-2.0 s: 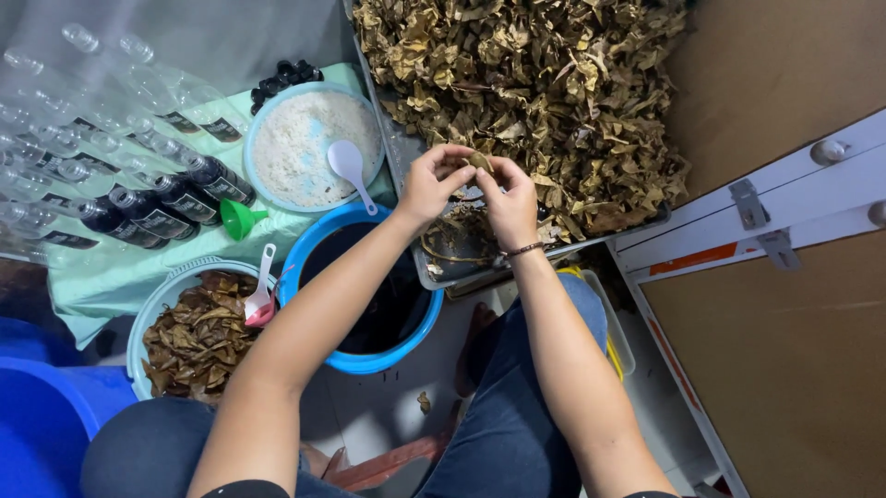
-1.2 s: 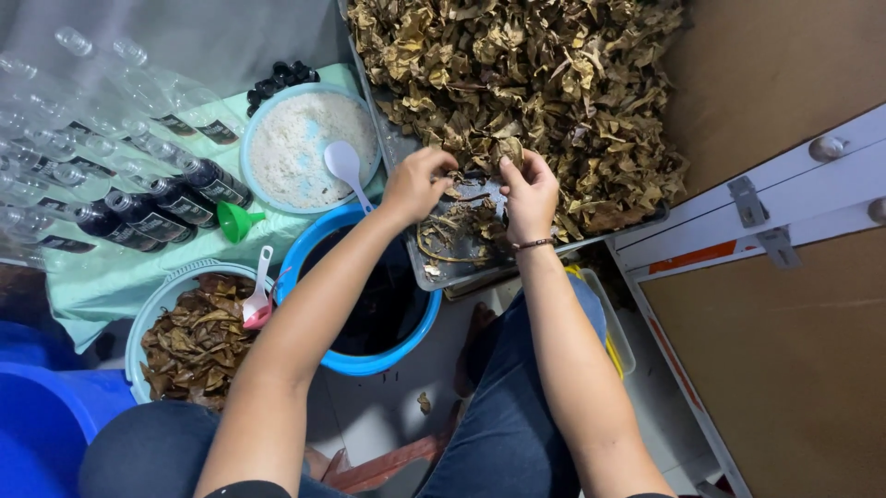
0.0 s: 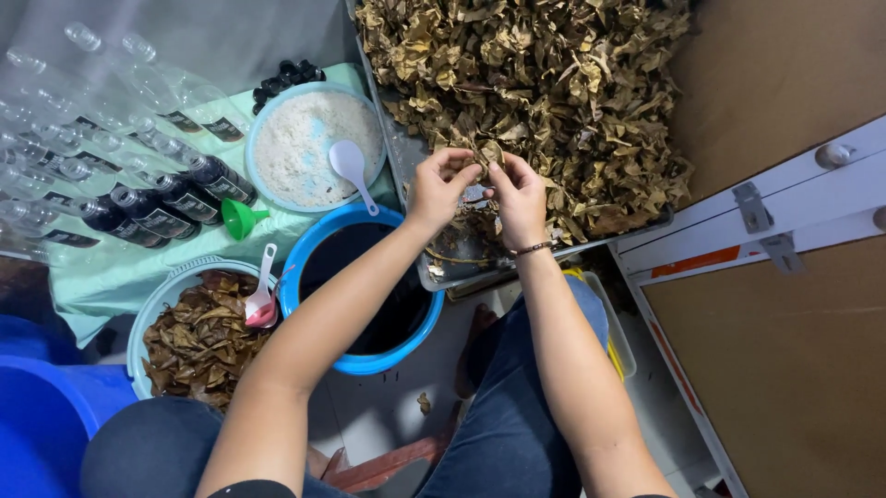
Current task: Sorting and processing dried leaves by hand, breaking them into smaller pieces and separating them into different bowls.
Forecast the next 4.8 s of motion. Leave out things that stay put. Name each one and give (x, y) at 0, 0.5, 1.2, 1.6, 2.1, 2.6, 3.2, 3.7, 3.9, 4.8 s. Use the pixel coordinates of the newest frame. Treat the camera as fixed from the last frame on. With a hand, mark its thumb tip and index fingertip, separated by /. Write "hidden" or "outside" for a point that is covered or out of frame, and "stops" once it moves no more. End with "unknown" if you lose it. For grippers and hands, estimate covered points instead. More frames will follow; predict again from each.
small bunch of dried leaves: (487, 155) (504, 155) (510, 152) (509, 155) (497, 161) (463, 170) (428, 222) (340, 277) (273, 314) outside
left hand: (481, 167)/(472, 153) (442, 135)/(441, 127) (442, 150)/(430, 118) (440, 154)/(442, 128) (458, 180)/(456, 138) (450, 191)/(457, 160) (423, 236)/(422, 213) (338, 290)/(331, 274) (276, 323)/(268, 311) outside
right hand: (490, 165)/(491, 154) (494, 166)/(502, 154) (505, 162)/(514, 152) (503, 165)/(512, 154) (493, 171)/(504, 156) (462, 185)/(470, 167) (429, 230)/(427, 216) (346, 275)/(345, 263) (273, 318)/(276, 306) outside

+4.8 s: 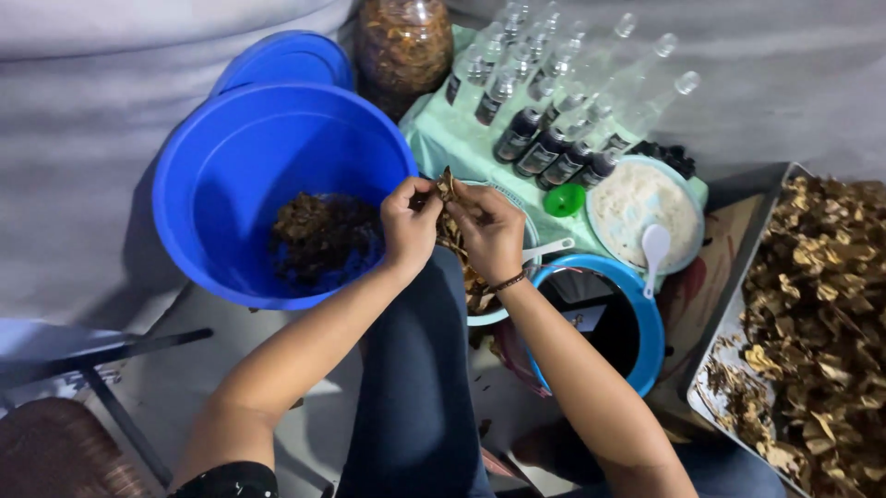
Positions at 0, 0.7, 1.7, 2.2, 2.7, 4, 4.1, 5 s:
small bunch of dried leaves: (444, 185) (372, 179) (322, 166) (303, 156) (297, 148) (295, 165) (285, 163) (292, 160)
left hand: (437, 198)/(438, 195) (378, 192)/(374, 184) (323, 166)/(326, 160) (315, 166)/(304, 163) (306, 160)/(296, 143) (306, 179)/(293, 168) (293, 176)/(293, 161) (292, 161)/(298, 171)
right hand: (451, 204)/(457, 186) (381, 202)/(372, 185) (323, 166)/(327, 160) (315, 155)/(324, 159) (314, 170)/(306, 154) (304, 156)/(309, 145) (296, 149)/(308, 144) (301, 160)/(289, 146)

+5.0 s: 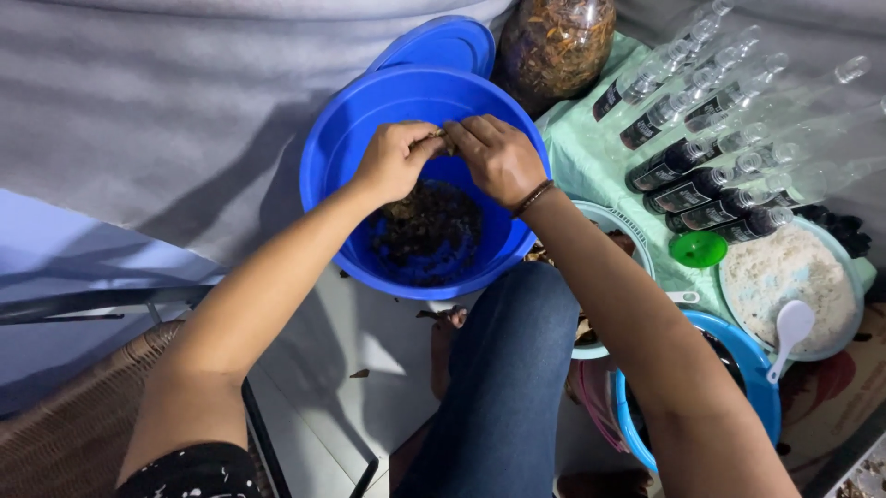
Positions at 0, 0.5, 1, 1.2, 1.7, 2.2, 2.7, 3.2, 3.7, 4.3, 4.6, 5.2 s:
left hand: (440, 139)/(441, 149) (448, 147)/(459, 123) (452, 160)/(447, 133) (445, 150)/(445, 135) (431, 144)/(435, 150) (435, 142)/(437, 157) (454, 153)/(459, 139) (454, 154)/(457, 138) (437, 143)/(443, 148) (448, 140)/(450, 127) (448, 140)/(450, 135) (438, 148)/(440, 169)
right hand: (453, 140)/(444, 124) (452, 161)/(456, 173) (450, 155)/(462, 143) (451, 154)/(458, 143) (438, 147)/(429, 126) (440, 159)/(446, 158) (446, 158)/(457, 170) (450, 151)/(452, 161) (439, 157)/(440, 132) (450, 129)/(454, 163) (450, 135)/(453, 166) (450, 156)/(468, 159)

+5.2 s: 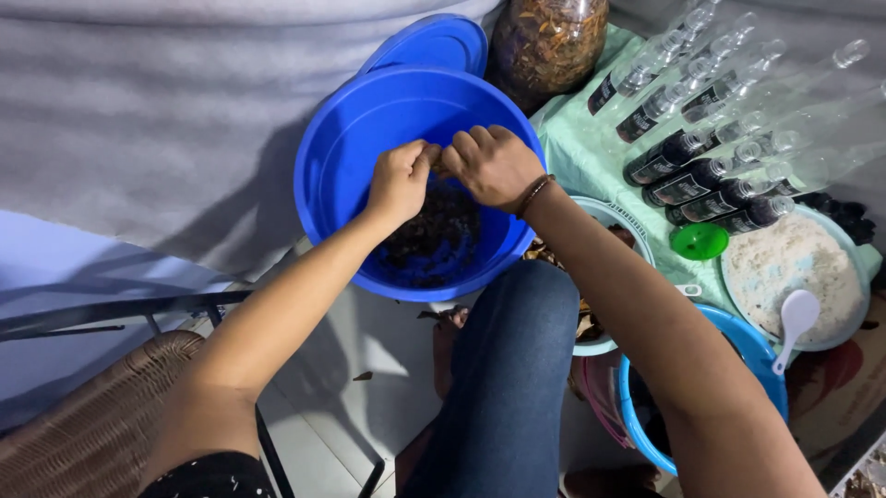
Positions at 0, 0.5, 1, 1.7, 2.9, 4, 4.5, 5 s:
small bunch of dried leaves: (436, 156) (438, 127) (434, 134) (435, 144) (429, 138) (435, 144) (449, 143) hidden
left hand: (432, 149)/(435, 169) (424, 126)/(436, 134) (432, 134)/(431, 129) (429, 136)/(431, 148) (437, 140)/(434, 145) (434, 136)/(430, 150) (435, 133)/(437, 143) (408, 178)/(392, 161)
right hand: (444, 156)/(462, 158) (434, 125)/(452, 169) (437, 158)/(444, 116) (437, 147)/(444, 143) (442, 150)/(441, 122) (444, 145)/(441, 136) (443, 152)/(446, 154) (539, 207)/(537, 192)

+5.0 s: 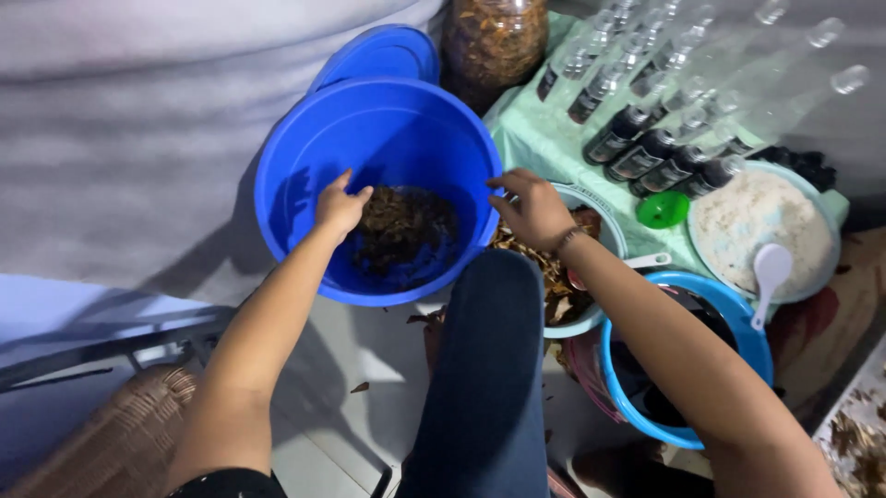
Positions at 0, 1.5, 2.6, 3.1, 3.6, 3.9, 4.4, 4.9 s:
left hand: (369, 189)/(351, 175) outside outside outside outside outside outside outside
right hand: (493, 201)/(489, 186) outside outside outside outside outside outside outside

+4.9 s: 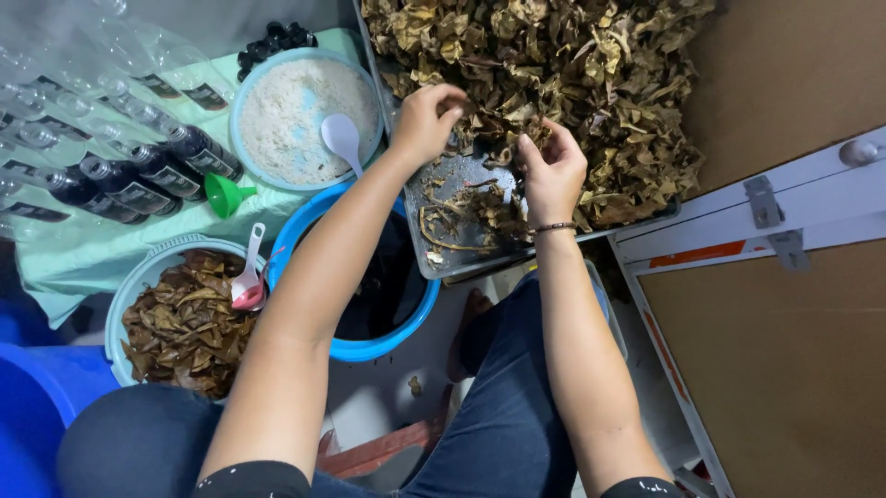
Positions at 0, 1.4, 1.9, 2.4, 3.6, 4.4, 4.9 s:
small bunch of dried leaves: (536, 137) (512, 127) (531, 131) (526, 127) (515, 125) (542, 131) (521, 139)
left hand: (454, 111)/(462, 97) (498, 132)/(503, 121) (425, 121)/(425, 115) (445, 140)/(442, 135) (507, 119)/(506, 119) (466, 163)/(467, 160) (509, 137)/(501, 132)
right hand: (525, 141)/(540, 122) (499, 143)/(518, 117) (518, 137)/(532, 118) (519, 136)/(533, 118) (509, 136)/(525, 117) (533, 136)/(549, 121) (519, 138)/(532, 123)

